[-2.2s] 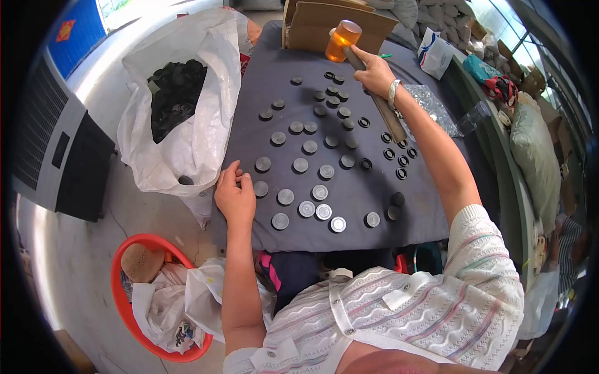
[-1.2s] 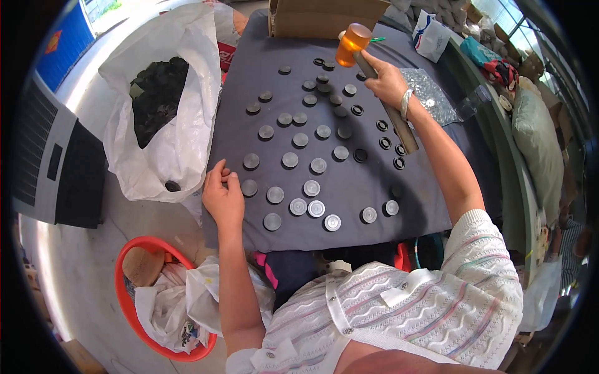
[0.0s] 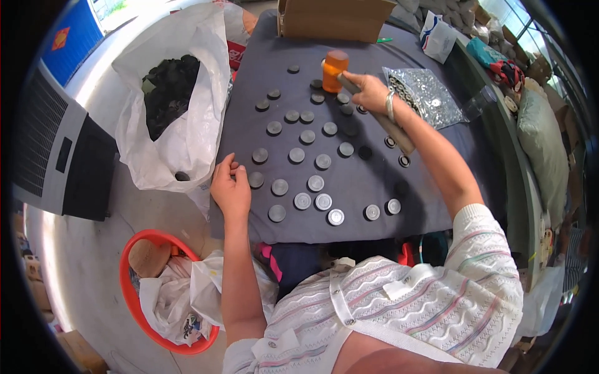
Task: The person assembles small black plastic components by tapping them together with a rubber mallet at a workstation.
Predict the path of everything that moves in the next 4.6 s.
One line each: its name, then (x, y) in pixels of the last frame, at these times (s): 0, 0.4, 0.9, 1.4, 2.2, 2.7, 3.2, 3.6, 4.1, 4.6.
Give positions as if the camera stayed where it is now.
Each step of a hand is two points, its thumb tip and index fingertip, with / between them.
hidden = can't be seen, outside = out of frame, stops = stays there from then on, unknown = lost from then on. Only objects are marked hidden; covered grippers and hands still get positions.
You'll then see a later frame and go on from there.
orange-headed mallet with wooden handle: (355, 90) (356, 87) (358, 74) (356, 70) (358, 70) (388, 73) (395, 78) (441, 128) (431, 197) (425, 197)
left hand: (239, 168)/(233, 156) (238, 167)/(232, 155) (241, 167)/(235, 155) (240, 170)/(234, 158) (240, 169)/(233, 156) (239, 165)/(233, 153) (242, 164)/(236, 152) (234, 160)/(228, 149) (230, 156)/(224, 144) (230, 156)/(224, 144)
right hand: (355, 94)/(342, 68) (356, 92)/(343, 66) (358, 80)/(348, 55) (354, 71)/(344, 53) (354, 74)/(348, 55) (384, 76)/(382, 55) (389, 80)/(388, 62) (436, 140)/(438, 102) (434, 220)/(432, 183) (427, 212)/(424, 176)

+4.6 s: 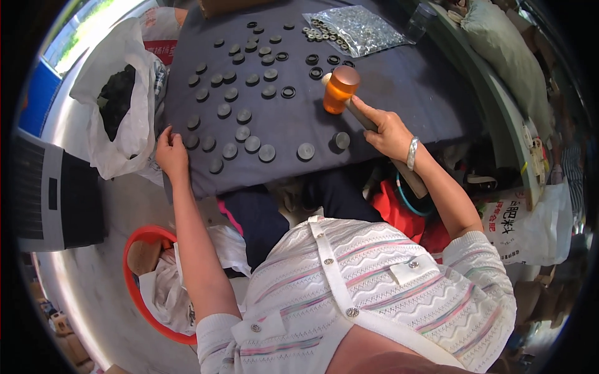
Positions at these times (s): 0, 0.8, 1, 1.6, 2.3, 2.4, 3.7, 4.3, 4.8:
orange-headed mallet with wooden handle: (363, 116) (363, 118) (361, 120) (368, 112) (360, 130) (363, 125) (356, 125) (298, 56) (289, 36)
left hand: (175, 134)/(169, 126) (282, 154)/(277, 129) (310, 159)/(312, 140) (334, 143)/(339, 129) (302, 149)/(302, 134) stops
right hand: (372, 132)/(353, 95) (368, 133)/(351, 98) (366, 133)/(351, 97) (373, 125)/(359, 86) (374, 147)/(351, 108) (375, 143)/(355, 100) (365, 139)/(346, 105) (301, 67)/(284, 34) (293, 41)/(278, 11)

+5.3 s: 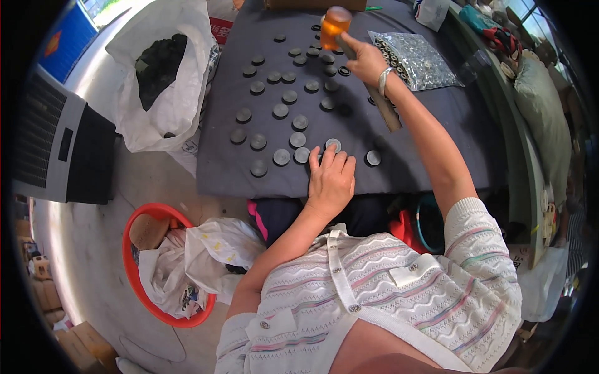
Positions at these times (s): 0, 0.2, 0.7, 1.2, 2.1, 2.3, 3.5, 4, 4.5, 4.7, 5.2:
orange-headed mallet with wooden handle: (353, 56) (348, 63) (334, 53) (339, 55) (438, 147) stops
handful of black plastic caps: hidden hidden hidden hidden hidden (275, 150) (300, 185) (295, 197) (301, 211) (289, 218) (230, 270)
small stack of black plastic caps: hidden hidden hidden hidden hidden (368, 155) (342, 158) (319, 158) (315, 191) hidden hidden
left hand: (349, 170)/(352, 160) (346, 172)/(350, 161) (348, 173)/(351, 160) (349, 172)/(352, 160) (285, 163)/(276, 147) (284, 158)/(277, 143) (293, 175)/(303, 159) (281, 176)/(295, 169) (281, 187)/(300, 182) (266, 196)/(292, 191) (207, 269)/(214, 255)
right hand: (352, 58)/(344, 27) (344, 70)/(335, 48) (330, 54)/(317, 27) (334, 63)/(327, 35) (426, 139)/(437, 132) (366, 162)/(369, 149) (343, 163)/(332, 148) (322, 166)/(317, 148) (310, 201)/(299, 182) (296, 227)/(281, 211) (277, 242)/(261, 224)

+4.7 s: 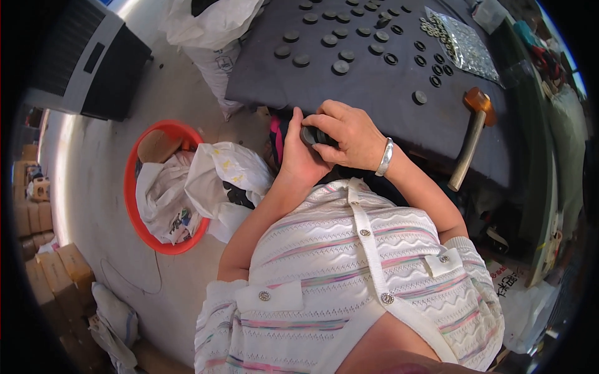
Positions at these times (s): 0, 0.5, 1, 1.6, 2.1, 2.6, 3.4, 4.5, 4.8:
handful of black plastic caps: (316, 137) (233, 189) hidden hidden hidden hidden hidden hidden hidden
handful of black plastic caps: hidden hidden hidden hidden (291, 41) (294, 43) (306, 79) (318, 118) (316, 124)
small stack of black plastic caps: hidden hidden hidden (347, 64) (345, 43) (341, 46) (352, 70) hidden hidden
left hand: (298, 110)/(326, 111) (209, 183)/(221, 168) (206, 168)/(200, 167) (290, 56)/(286, 46) (302, 53)/(298, 43) (304, 45)/(303, 40) (301, 71)/(305, 64) (308, 100)/(318, 84) (303, 104)/(317, 91)
right hand: (322, 145)/(312, 123) (297, 156)/(287, 130) (333, 94)/(335, 76) (349, 76)/(344, 66) (342, 50)/(345, 42) (330, 50)/(326, 42) (344, 75)/(346, 61) (471, 128)/(484, 126) (474, 130)/(476, 129)

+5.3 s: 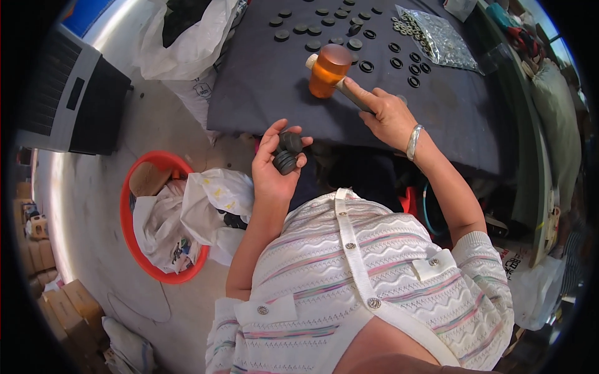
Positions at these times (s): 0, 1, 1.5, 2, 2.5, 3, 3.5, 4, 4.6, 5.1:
orange-headed mallet with wooden handle: (351, 93) (453, 109) (455, 117) (455, 117) (455, 117) (451, 113) (449, 100) (308, 89) (363, 81) (449, 116)
handful of black plastic caps: (287, 152) (294, 154) (302, 159) (305, 155) (295, 171) (281, 173) (292, 173) (282, 179) (286, 173) (268, 161)
round black plastic cap: (316, 90) (316, 90) (319, 87) (307, 123) (280, 104) stops
left hand: (270, 135)/(283, 121) (282, 133)/(294, 123) (288, 138)/(302, 130) (287, 130)/(308, 125) (278, 147)/(296, 143) (267, 150)/(283, 144) (283, 154)/(295, 146) (270, 161)/(282, 152) (276, 156)/(284, 145) (269, 147)/(268, 133)
right hand: (367, 114)/(348, 76) (445, 115)/(453, 94) (324, 95)/(321, 72) (313, 133)/(299, 116) (283, 117)/(276, 99) (433, 116)/(445, 109) (432, 119)/(435, 107) (334, 116)/(306, 76) (372, 111)/(368, 66) (440, 120)/(449, 104)

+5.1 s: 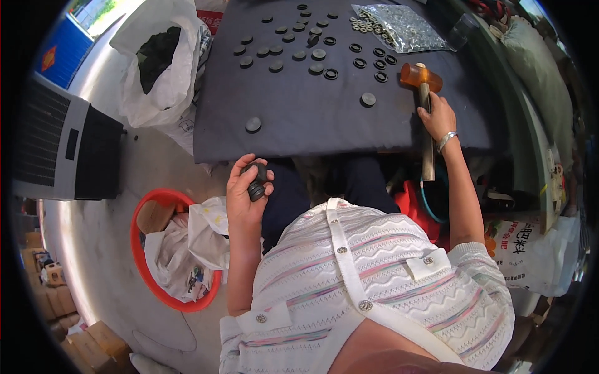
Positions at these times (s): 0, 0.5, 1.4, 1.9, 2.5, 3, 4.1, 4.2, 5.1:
handful of black plastic caps: (255, 180) (225, 228) hidden hidden hidden hidden hidden hidden hidden
round black plastic cap: (253, 124) (253, 124) (253, 124) (247, 148) hidden hidden hidden hidden hidden
round black plastic cap: (368, 99) (372, 98) (272, 115) hidden hidden hidden hidden hidden hidden
handful of black plastic caps: hidden hidden hidden hidden (252, 121) (257, 121) (277, 134) (276, 136) (253, 182)
small stack of black plastic caps: hidden hidden hidden hidden (321, 48) (302, 54) (284, 106) (282, 107) (244, 104)
left hand: (253, 168)/(251, 155) (213, 219)/(211, 215) (214, 229)/(210, 230) (225, 153)/(242, 141) (261, 111)/(258, 108) (265, 111)/(262, 108) (269, 113)/(273, 105) (269, 116)/(272, 108) (241, 167)/(247, 159)
right hand: (419, 107)/(425, 89) (372, 100)/(368, 85) (277, 123)/(262, 109) (254, 148)/(241, 131) (321, 55)/(319, 46) (302, 60)/(296, 50) (280, 123)/(262, 102) (277, 125)/(261, 105) (243, 100)/(237, 85)

